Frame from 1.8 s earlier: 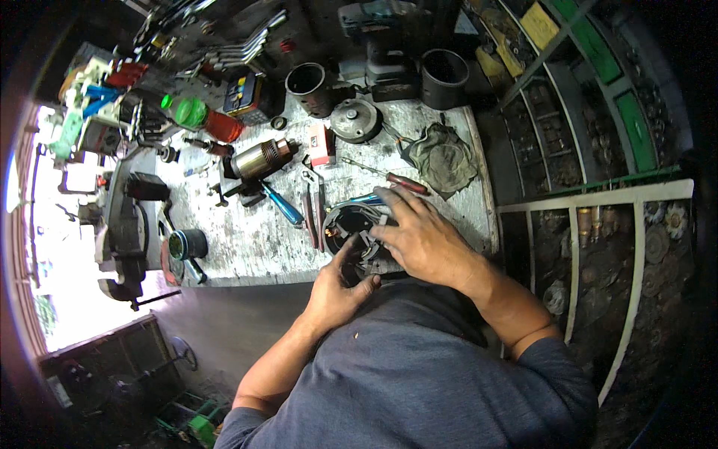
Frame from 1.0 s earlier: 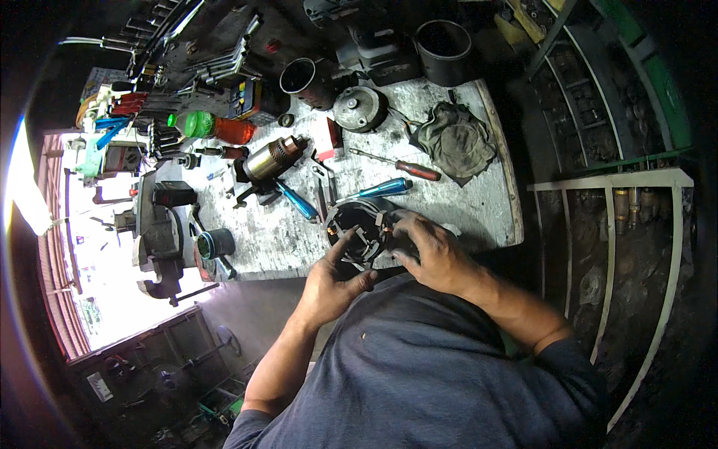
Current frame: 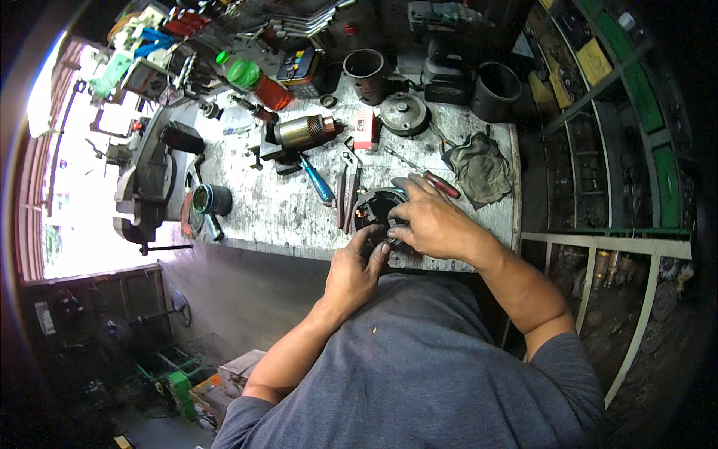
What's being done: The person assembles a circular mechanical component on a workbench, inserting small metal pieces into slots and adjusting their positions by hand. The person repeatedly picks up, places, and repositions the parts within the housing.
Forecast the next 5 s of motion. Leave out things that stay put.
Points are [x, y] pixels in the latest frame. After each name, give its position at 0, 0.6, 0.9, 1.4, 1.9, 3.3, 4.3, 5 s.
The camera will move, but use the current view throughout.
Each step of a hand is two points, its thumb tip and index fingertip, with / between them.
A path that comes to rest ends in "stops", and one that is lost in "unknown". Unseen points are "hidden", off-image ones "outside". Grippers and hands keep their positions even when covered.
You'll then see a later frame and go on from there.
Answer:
dark cylindrical motor housing with brush leads: [379, 216] [391, 220] [392, 221] [388, 221] [386, 220] [394, 218] [391, 218] [385, 221]
left hand: [388, 244]/[380, 228] [406, 275]/[398, 245] [396, 276]/[407, 250] [398, 271]/[403, 244] [395, 266]/[398, 245] [408, 269]/[401, 235] [403, 271]/[401, 230] [363, 262]/[351, 231]
right hand: [392, 237]/[394, 215] [419, 239]/[414, 216] [418, 233]/[413, 217] [411, 230]/[406, 219] [419, 241]/[390, 224] [417, 227]/[421, 218] [433, 235]/[402, 214] [418, 241]/[394, 219]

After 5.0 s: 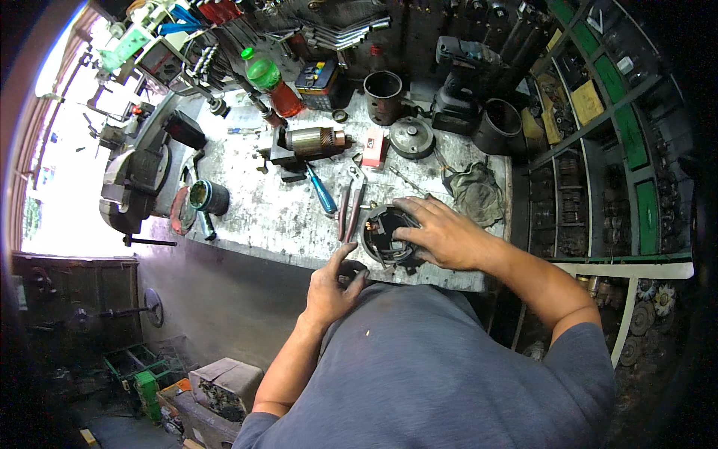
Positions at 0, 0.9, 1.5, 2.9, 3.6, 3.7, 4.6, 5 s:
left hand: [363, 274]/[354, 243] [361, 238]/[354, 218] [367, 241]/[359, 221] [367, 234]/[374, 224] [362, 228]/[366, 221] [365, 231]/[368, 224] [368, 241]/[361, 230] [365, 241]/[361, 231]
right hand: [418, 257]/[399, 234] [405, 237]/[401, 210] [390, 230]/[391, 208] [388, 248]/[385, 226] [378, 237]/[385, 223] [377, 238]/[384, 225] [381, 228]/[389, 222] [384, 225]/[384, 217]

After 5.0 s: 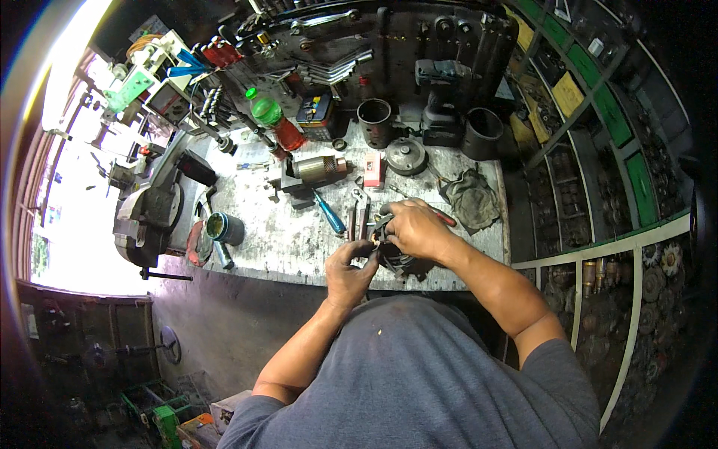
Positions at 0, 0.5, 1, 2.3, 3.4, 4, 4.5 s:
left hand: [374, 253]/[369, 244] [379, 254]/[374, 246] [382, 252]/[380, 245] [380, 248]/[384, 232] [379, 244]/[380, 232] stops

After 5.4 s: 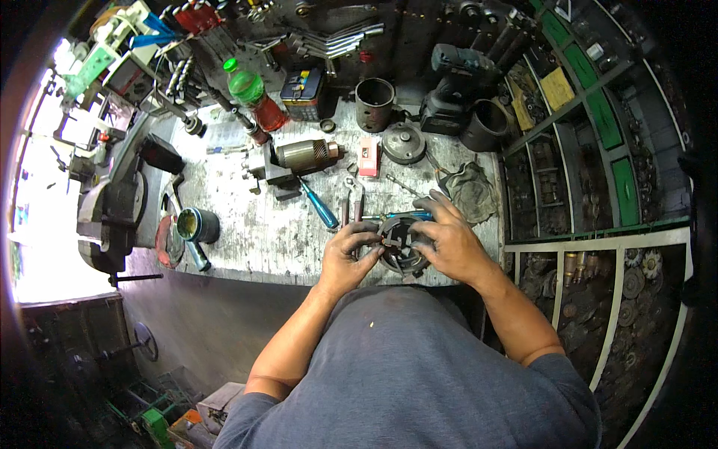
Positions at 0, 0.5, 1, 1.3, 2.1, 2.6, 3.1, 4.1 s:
left hand: [381, 251]/[376, 237] [392, 247]/[376, 217] [361, 241]/[345, 216] [346, 321]/[348, 289] [320, 387]/[350, 351] [325, 377]/[347, 345] [342, 311]/[339, 279] [355, 257]/[344, 234]
right hand: [418, 248]/[414, 229] [416, 251]/[413, 229] [421, 241]/[437, 202] [443, 241]/[461, 211] [441, 226]/[462, 192] [430, 246]/[448, 214] [429, 239]/[432, 215] [434, 241]/[433, 224]

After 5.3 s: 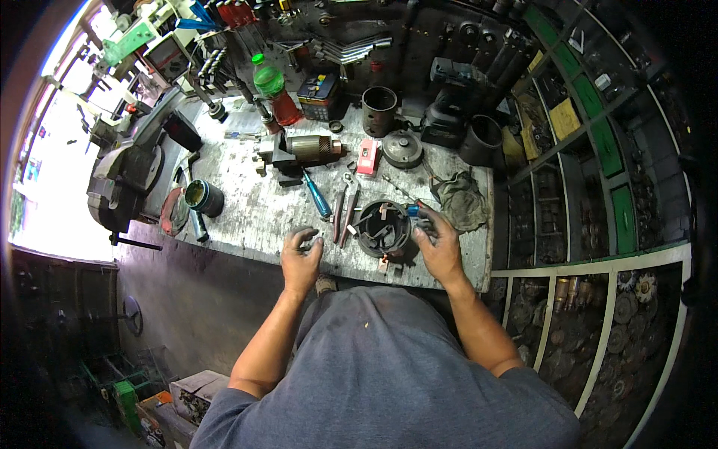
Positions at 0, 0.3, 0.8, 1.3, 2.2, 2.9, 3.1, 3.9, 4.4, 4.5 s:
left hand: [319, 240]/[314, 230] [383, 224]/[373, 212] [383, 219]/[375, 212] [378, 219]/[373, 210] [368, 222]/[376, 210] [375, 227]/[379, 215] [375, 225]/[377, 213] [368, 219]/[371, 203] stops
right hand: [416, 228]/[421, 208] [397, 220]/[400, 199] [388, 211]/[389, 203] [390, 209]/[389, 200] [393, 215]/[388, 202] [388, 214]/[386, 203] [388, 213]/[389, 200] [391, 220]/[398, 197] [397, 227]/[404, 204] [399, 228]/[407, 205]

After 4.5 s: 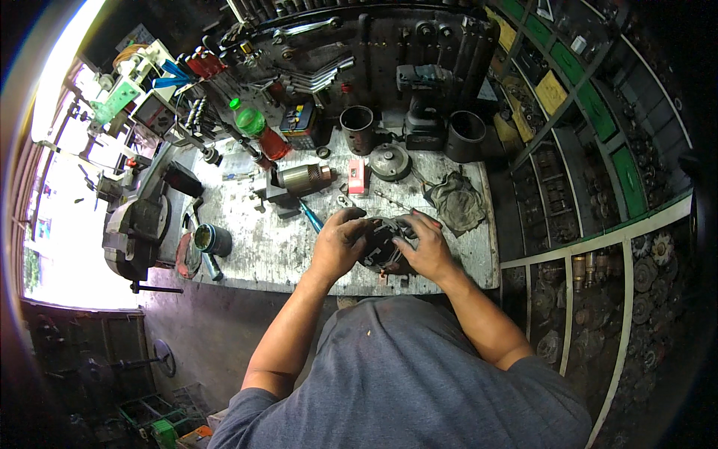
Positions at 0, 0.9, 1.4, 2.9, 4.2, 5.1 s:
small dark metal piece: hidden [416, 245] [422, 244] [426, 245] [382, 283] [430, 245]
left hand: [362, 238]/[364, 221] [380, 234]/[378, 222] [356, 218]/[355, 216] [330, 249]/[331, 245] [377, 291]/[372, 282] [374, 224]/[365, 217]
right hand: [396, 240]/[400, 217] [404, 250]/[409, 230] [410, 246]/[413, 226] [415, 247]/[416, 228] [385, 292]/[373, 272] [428, 248]/[429, 243]

